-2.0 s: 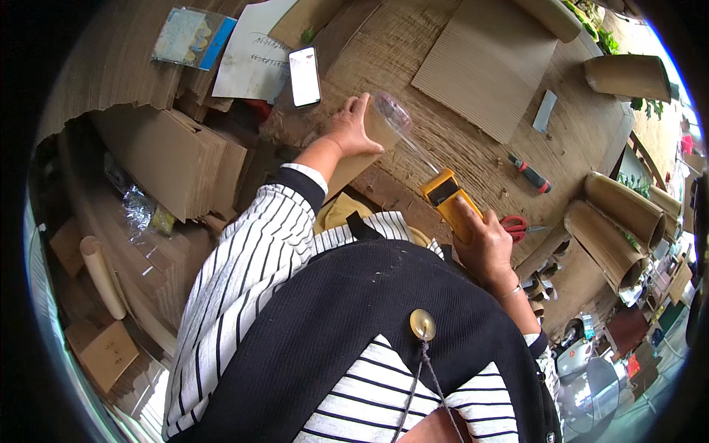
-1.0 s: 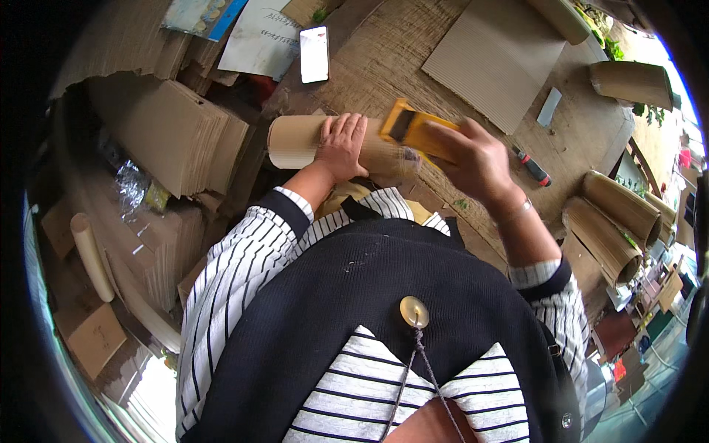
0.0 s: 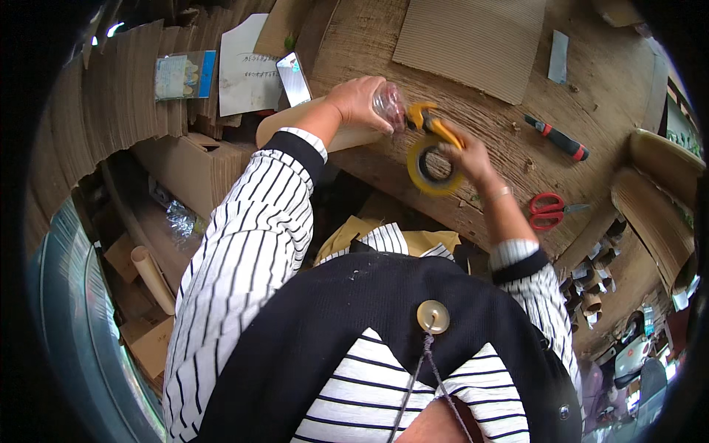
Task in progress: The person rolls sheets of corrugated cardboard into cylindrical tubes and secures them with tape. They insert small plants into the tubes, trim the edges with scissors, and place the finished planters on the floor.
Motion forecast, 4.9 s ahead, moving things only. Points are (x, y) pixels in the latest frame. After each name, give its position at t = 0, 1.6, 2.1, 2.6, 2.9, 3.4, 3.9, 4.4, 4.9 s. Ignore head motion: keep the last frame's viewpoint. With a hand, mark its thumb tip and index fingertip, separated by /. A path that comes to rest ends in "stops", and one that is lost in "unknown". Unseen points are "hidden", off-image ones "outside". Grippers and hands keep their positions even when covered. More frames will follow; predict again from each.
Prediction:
rolled cardboard tube with plant: (332, 122) (343, 180) (341, 162) (348, 152) (324, 142) (335, 138) (339, 137) (345, 96) (380, 140)
yellow tape dispenser: (433, 150) (455, 159) (452, 221) (369, 226) (418, 217) (453, 223) (452, 230) (462, 216) (486, 200)
left hand: (387, 131)/(381, 79) (395, 197)/(378, 140) (392, 170)/(383, 114) (386, 135)/(378, 91) (389, 141)/(373, 87) (283, 166)/(271, 140) (278, 171)/(283, 146) (293, 79)/(313, 59) (332, 130)/(354, 102)
right hand: (438, 146)/(442, 122) (461, 161)/(438, 138) (457, 219)/(455, 191) (372, 230)/(366, 210) (417, 223)/(418, 197) (454, 233)/(465, 202) (447, 252)/(466, 226) (455, 237)/(476, 213) (488, 215)/(515, 182)

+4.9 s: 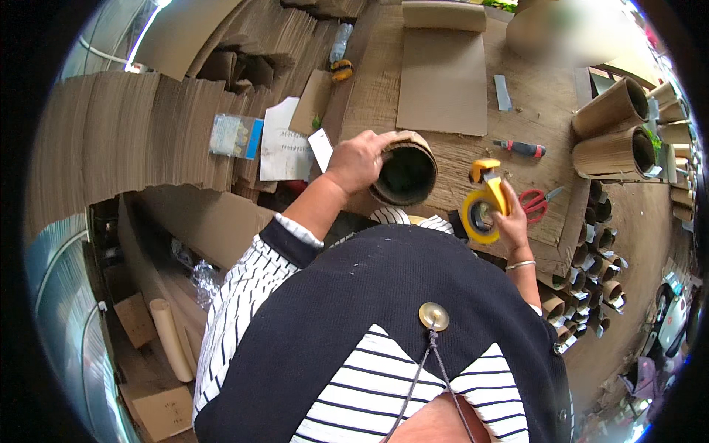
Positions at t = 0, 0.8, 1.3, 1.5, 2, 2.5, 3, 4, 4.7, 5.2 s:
rolled cardboard tube with plant: (403, 169) (386, 178) (382, 182) (391, 188) (379, 180) (366, 181) (353, 181) (384, 189) (370, 187) (363, 169)
yellow tape dispenser: (485, 202) (415, 161) (412, 172) (412, 177) (401, 163) (400, 178) (388, 184) (395, 171) (457, 216) (445, 171)
left hand: (376, 154)/(389, 134) (368, 149)/(390, 146) (341, 151)/(343, 142) (348, 195)/(350, 193) (348, 214)/(356, 176) (341, 212)/(338, 190) (322, 211)/(328, 181) (358, 205)/(365, 181) (334, 211)/(340, 184) (330, 173)/(343, 155)
right hand: (490, 211)/(501, 182) (448, 195)/(454, 160) (444, 204)/(442, 170) (442, 204)/(438, 173) (435, 183)/(417, 154) (433, 199)/(421, 171) (421, 195)/(405, 171) (422, 178)/(402, 153) (460, 212)/(456, 202) (446, 178)/(458, 157)

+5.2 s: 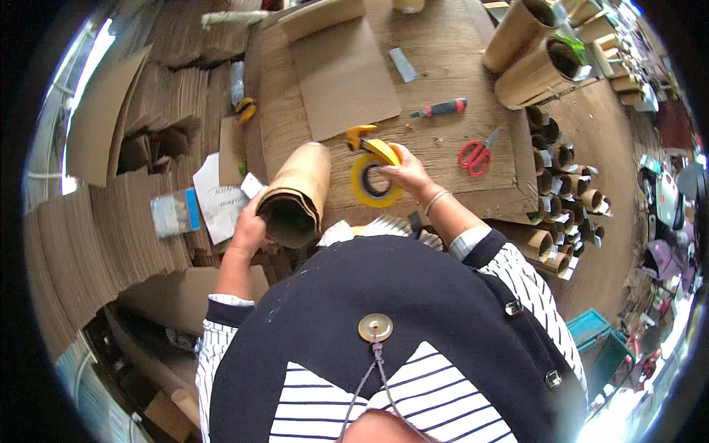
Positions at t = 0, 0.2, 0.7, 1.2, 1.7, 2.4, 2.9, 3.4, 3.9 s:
rolled cardboard tube with plant: (296, 195) (295, 181) (314, 182) (309, 178) (309, 178) (309, 178) (309, 178) (309, 178) (316, 191)
yellow tape dispenser: (373, 166) (433, 178) (439, 193) stops
white paper label: (402, 64) (402, 64) (402, 64) (407, 59) (327, 82) (328, 162) (359, 176) (384, 238) (405, 138)
left hand: (268, 210)/(274, 187) (265, 183)/(272, 176) (277, 191)/(268, 180) (267, 235)/(256, 227) (278, 149)/(257, 119) (302, 173)/(310, 166) (299, 216)/(284, 213) (294, 175)/(282, 147) (311, 181)/(311, 161)
right hand: (381, 170)/(386, 145) (433, 179)/(437, 164) (422, 122)/(426, 110) (406, 77)/(417, 69) (351, 115)/(349, 104) (331, 179)/(331, 171) (330, 216)/(346, 184) (340, 252)/(342, 245) (337, 160)/(342, 151)

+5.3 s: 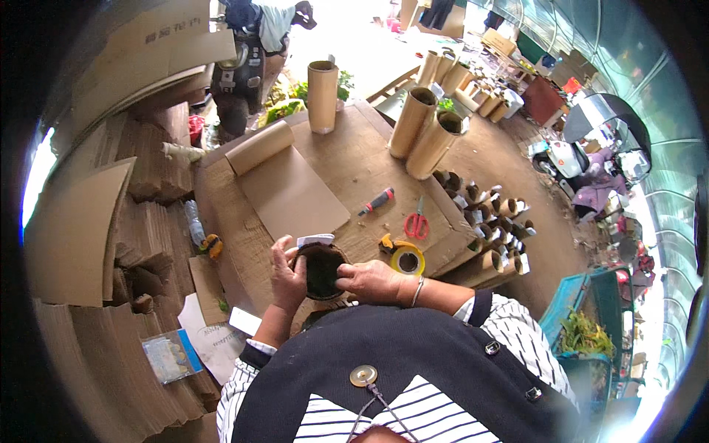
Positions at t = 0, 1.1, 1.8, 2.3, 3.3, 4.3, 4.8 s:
rolled cardboard tube with plant: (321, 271) (374, 106) stops
corrugated cardboard sheet: (286, 186) (286, 186) (283, 193) (278, 212) (277, 222) stops
rolled cardboard tube with plant: (322, 97) (322, 97) (322, 97) (322, 97) (269, 100) (277, 106) (277, 106)
leafy plant in plastic-wrapped pot: (345, 87) (345, 87) (345, 87) (345, 87) (345, 87) (340, 89) (345, 144)
left hand: (301, 257)/(287, 239) (328, 354)/(318, 348) (283, 262)/(271, 261) (289, 235)/(279, 224) (291, 231)/(279, 216) stops
right hand: (352, 295)/(343, 285) (372, 92)/(372, 90) (332, 232)/(339, 215) (334, 181)/(336, 163) (268, 90)/(269, 80) (323, 103)/(330, 95) (340, 162)/(340, 152)

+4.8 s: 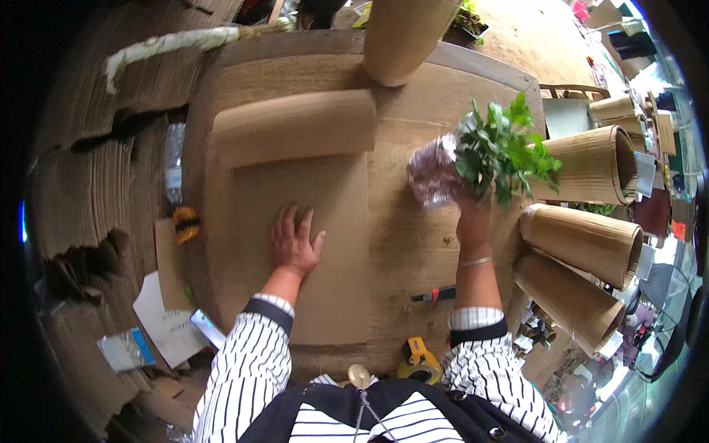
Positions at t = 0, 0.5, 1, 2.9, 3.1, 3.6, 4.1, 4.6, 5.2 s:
corrugated cardboard sheet: (299, 221) (299, 221) (299, 221) (299, 221) (301, 277) (295, 277) (296, 279) (294, 293) (300, 295)
leafy plant in plastic-wrapped pot: (479, 158) (404, 298) (355, 346) (349, 284) (350, 310) (342, 323) (338, 315) (320, 337) (323, 338)
left hand: (320, 235)/(310, 210) (320, 286)/(331, 274) (294, 325)/(297, 326) (344, 298)/(346, 298) (331, 334)/(332, 327) (342, 334)/(345, 330) (355, 333)/(365, 331) (346, 344)/(347, 334) (334, 347)/(334, 341)
right hand: (453, 193)/(463, 173) (417, 343)/(395, 310) (378, 363)/(367, 345) (373, 278)/(388, 259) (373, 307)/(384, 295) (362, 321)/(373, 311) (359, 314)/(375, 297) (348, 336)/(377, 303) (348, 341)/(370, 307)

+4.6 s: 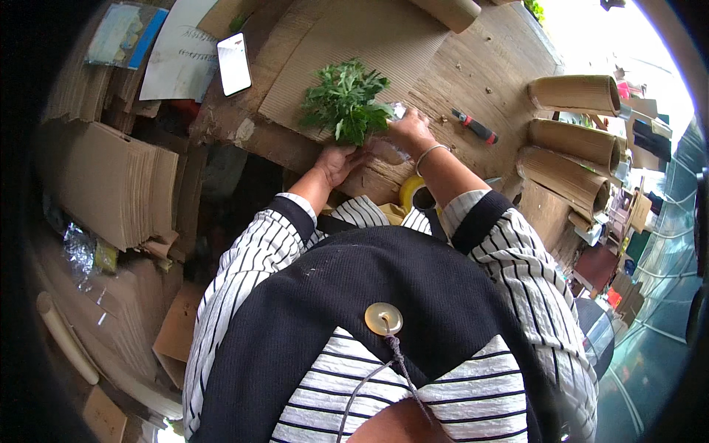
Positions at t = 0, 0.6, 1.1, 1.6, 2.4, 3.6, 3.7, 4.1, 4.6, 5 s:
corrugated cardboard sheet: (360, 55) (362, 63) (367, 51) (356, 70) (358, 63) (357, 78) (362, 68) (343, 67) (359, 56) (359, 56)
leafy plant in plastic-wrapped pot: (354, 106) (356, 111) (360, 110) (345, 129) (342, 111) (355, 125) (360, 120) (374, 87) (374, 78) (380, 88)
left hand: (357, 145)/(362, 137) (335, 151)/(337, 146) (360, 147)/(362, 142) (355, 158)/(363, 155) (367, 153)/(381, 124) (346, 121)/(353, 99) (361, 109)/(375, 87) (374, 127)/(397, 107) (380, 120)/(402, 101) (372, 87)/(390, 89)
right hand: (379, 122)/(411, 113) (376, 128)/(404, 114) (375, 127)/(405, 110) (369, 173)/(398, 127) (369, 160)/(381, 125) (383, 158)/(397, 113) (385, 154)/(399, 108) (397, 136)/(392, 103) (391, 133)/(409, 94) (394, 136)/(406, 105)

